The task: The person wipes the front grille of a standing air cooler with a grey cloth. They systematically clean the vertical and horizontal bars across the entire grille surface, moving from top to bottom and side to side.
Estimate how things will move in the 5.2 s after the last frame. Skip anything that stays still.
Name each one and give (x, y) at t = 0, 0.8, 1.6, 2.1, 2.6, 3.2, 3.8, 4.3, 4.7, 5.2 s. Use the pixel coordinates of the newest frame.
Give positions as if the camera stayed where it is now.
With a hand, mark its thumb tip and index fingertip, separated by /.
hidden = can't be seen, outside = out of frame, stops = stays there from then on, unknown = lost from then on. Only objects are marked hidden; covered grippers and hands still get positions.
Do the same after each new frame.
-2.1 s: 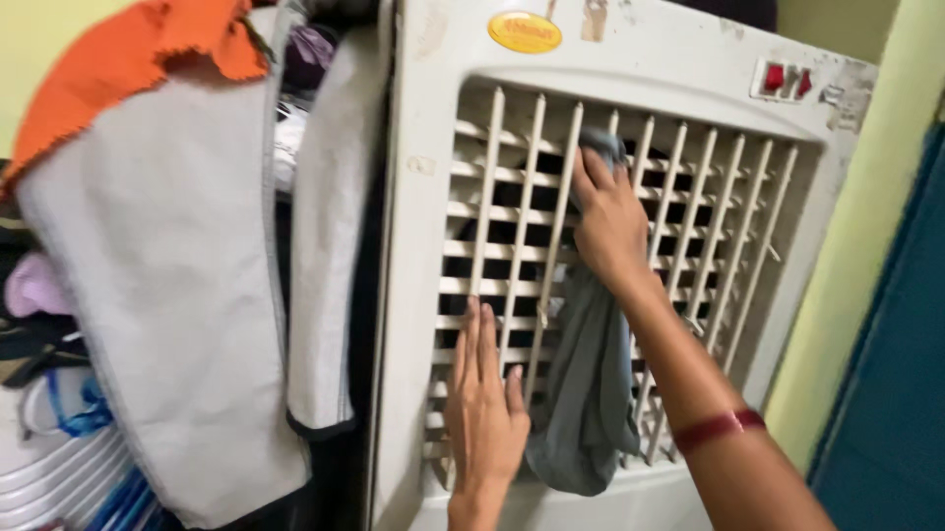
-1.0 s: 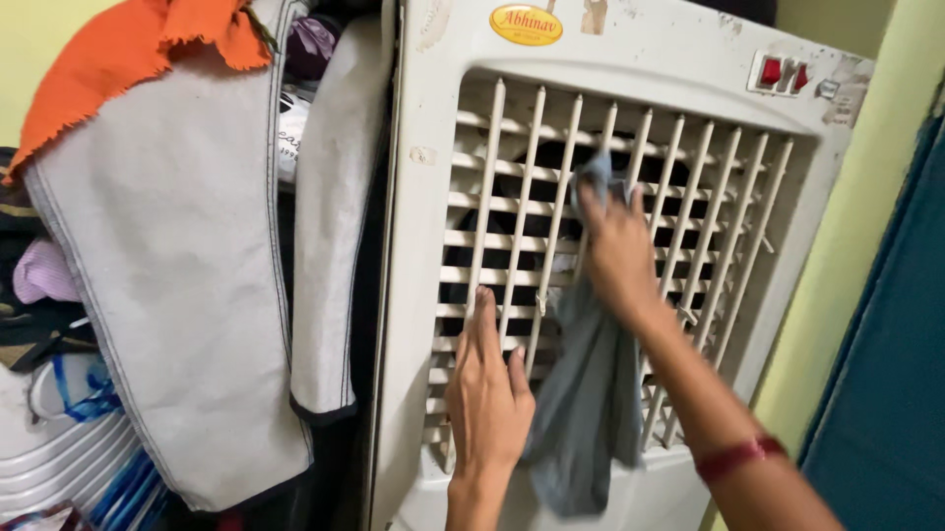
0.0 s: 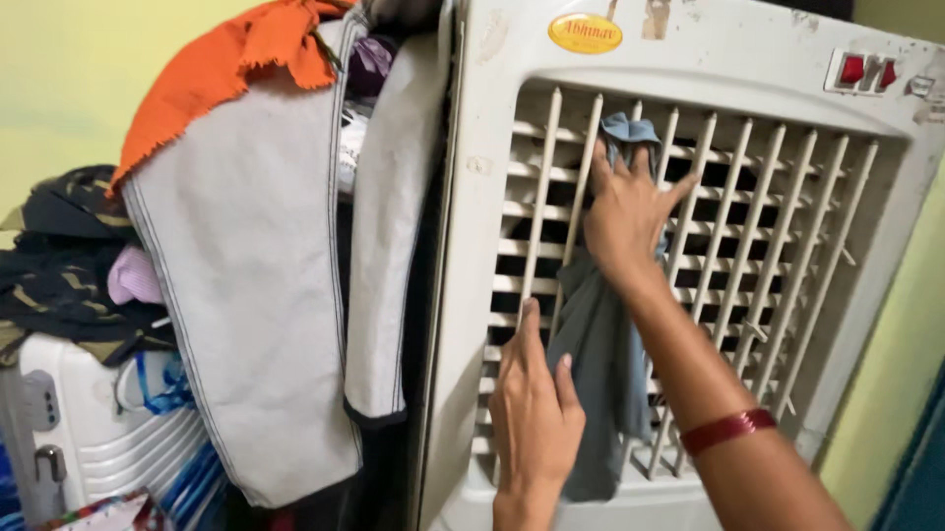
grey cloth: (602, 339) (610, 389) (583, 389) (555, 310) (544, 356) (638, 407) (642, 497) (735, 332) (706, 393) (674, 530)
left hand: (560, 358)/(526, 301) (568, 362)/(528, 303) (541, 357)/(507, 306) (518, 344)/(482, 290) (508, 344)/(476, 299) (548, 349)/(536, 307) (623, 377)/(622, 324) (643, 400)/(647, 342) (642, 397)/(640, 337) (644, 397)/(640, 336)
right hand: (608, 192)/(600, 138) (610, 239)/(599, 185) (586, 245)/(595, 217) (553, 146)/(544, 112) (498, 392)/(499, 341) (636, 252)/(618, 216) (645, 420)/(629, 378) (735, 167)/(738, 136) (733, 232)/(736, 196) (652, 433)/(656, 390)

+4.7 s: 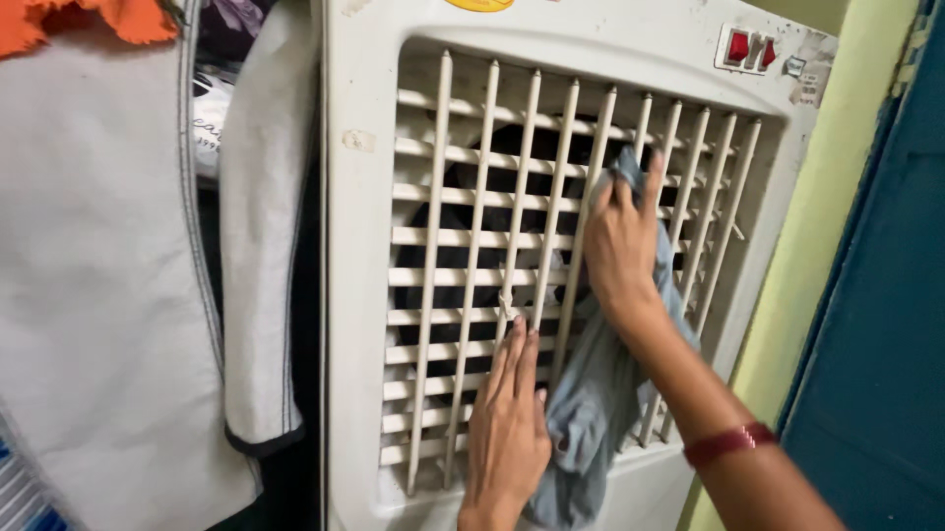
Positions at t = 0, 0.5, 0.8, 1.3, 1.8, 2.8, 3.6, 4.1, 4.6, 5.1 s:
grey cloth: (598, 376) (578, 515) (589, 448) (610, 415) outside (647, 383) (689, 348) (640, 350) outside (639, 421)
left hand: (533, 391)/(527, 329) (533, 393)/(524, 329) (538, 392)/(527, 331) (540, 397)/(536, 341) (541, 433)/(551, 355) (560, 410)/(558, 347) (540, 395)/(535, 326) (534, 407)/(527, 339) (541, 421)/(527, 344) (559, 410)/(543, 336)
right hand: (614, 211)/(615, 174) (554, 420)/(556, 375) (624, 327)/(592, 281) (601, 300)/(598, 267) (560, 495)/(549, 458) (638, 246)/(639, 189) (692, 197)/(672, 118) (661, 233)/(650, 204) (615, 456)/(595, 412) (625, 269)/(628, 223)

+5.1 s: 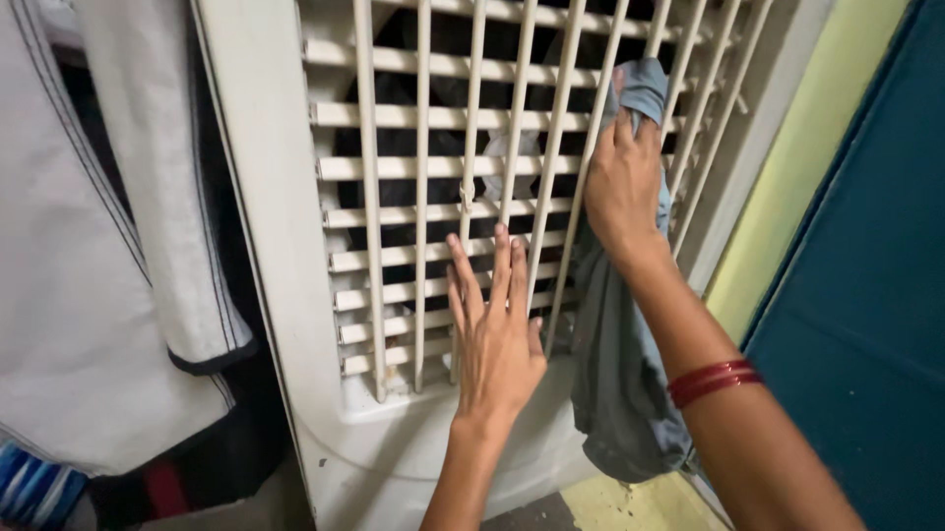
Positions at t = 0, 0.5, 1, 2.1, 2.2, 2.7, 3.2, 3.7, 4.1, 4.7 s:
grey cloth: (617, 324) (587, 412) (596, 448) (623, 389) (607, 395) (588, 456) (614, 223) (633, 325) (638, 349) (681, 410)
left hand: (532, 319)/(514, 238) (528, 329)/(511, 253) (528, 359)/(521, 265) (533, 355)/(536, 275) (527, 354)/(536, 272) (545, 361)/(559, 268) (538, 344)/(556, 252) (551, 327)/(546, 245) (582, 347)/(574, 252) (698, 386)/(659, 335)
right hand: (612, 156)/(620, 95) (570, 306)/(590, 246) (613, 358)/(583, 315) (606, 236)/(591, 189) (600, 253)/(589, 205) (591, 362)/(559, 323) (636, 47)/outside (631, 219)/(644, 155) (674, 288)/(661, 252) (696, 336)/(658, 330)

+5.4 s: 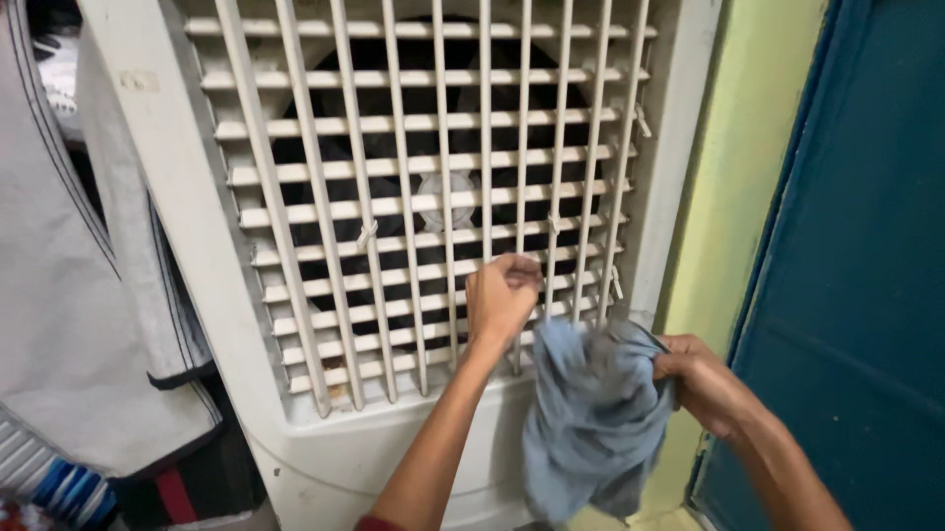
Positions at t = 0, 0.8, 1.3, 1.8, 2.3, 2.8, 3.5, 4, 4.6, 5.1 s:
grey cloth: (594, 413) (653, 433) (641, 425) (617, 400) (535, 276) (575, 258) (578, 255) (588, 258) (562, 238) (563, 241)
left hand: (527, 277)/(536, 260) (585, 216)/(555, 201) (587, 215)/(552, 205) (577, 225)/(558, 201) (458, 131)/(458, 87) (456, 159)/(468, 116) (463, 155)/(463, 105) stops
right hand: (649, 368)/(633, 363) (682, 374)/(663, 364) (670, 362)/(654, 349) (662, 327)/(650, 296) (533, 139)/(541, 87) (549, 114)/(546, 110) (552, 112)/(556, 108) (617, 170)/(610, 159) (580, 158)/(580, 152) (524, 120)/(532, 119)

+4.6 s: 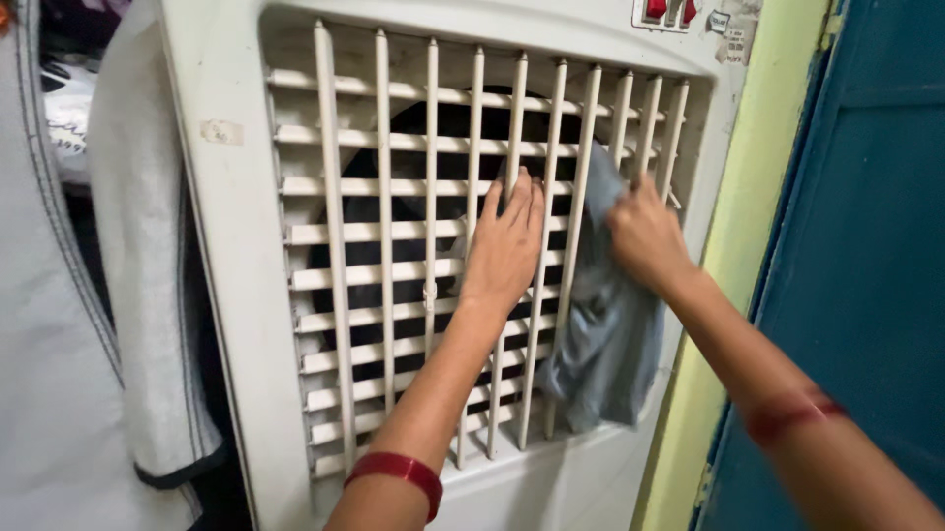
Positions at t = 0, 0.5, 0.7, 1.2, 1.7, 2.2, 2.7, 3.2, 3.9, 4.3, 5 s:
grey cloth: (605, 302) (627, 307) (592, 303) (589, 394) (601, 383) (587, 447) (570, 413) (590, 480) (588, 420) (588, 452) (605, 445)
left hand: (534, 229)/(534, 181) (533, 230)/(534, 180) (538, 229)/(536, 183) (533, 236)/(537, 184) (521, 311)/(524, 256) (533, 405)/(530, 340) (527, 408)/(528, 337) (537, 414)/(537, 347) (538, 391)/(527, 340) (548, 397)/(531, 348) (548, 401)/(539, 350)
right hand: (623, 229)/(620, 223) (588, 195)/(594, 194) (592, 187)/(593, 185) (591, 323)/(587, 314) (590, 282)/(591, 280) (574, 367)/(574, 361) (551, 315)/(557, 312) (620, 417)/(607, 416) (577, 307)/(579, 307) (579, 354)/(581, 350) (601, 361)/(599, 357)

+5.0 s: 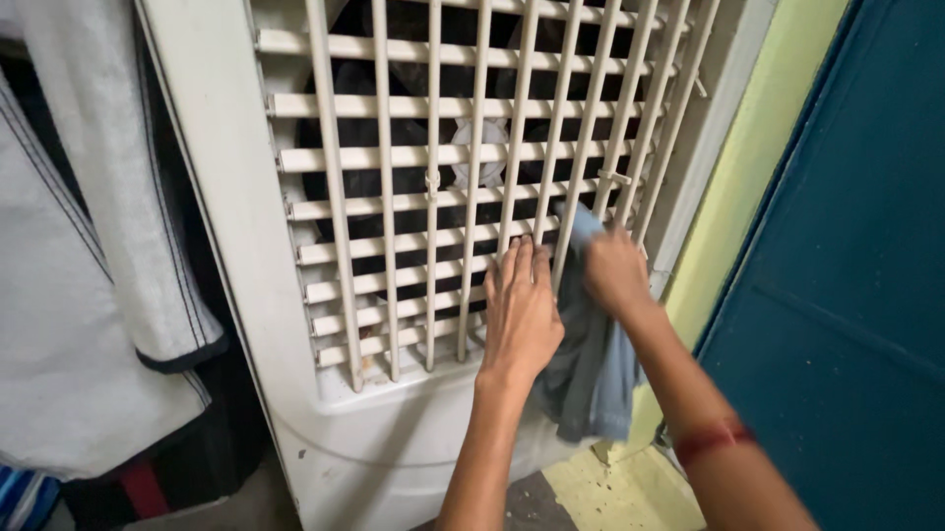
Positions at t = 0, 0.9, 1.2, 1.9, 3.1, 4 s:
grey cloth: (594, 339) (542, 360) (576, 380) (555, 405) (607, 371) (601, 344)
left hand: (545, 297)/(539, 246) (521, 277)/(525, 239) (532, 302)/(536, 271) (537, 297)/(536, 274) (576, 298)/(583, 249) (579, 303)/(582, 257)
right hand: (597, 261)/(595, 258) (551, 279)/(555, 277) (590, 355)/(597, 349) (576, 344)/(580, 339) (604, 308)/(609, 311) (604, 282)/(606, 283)

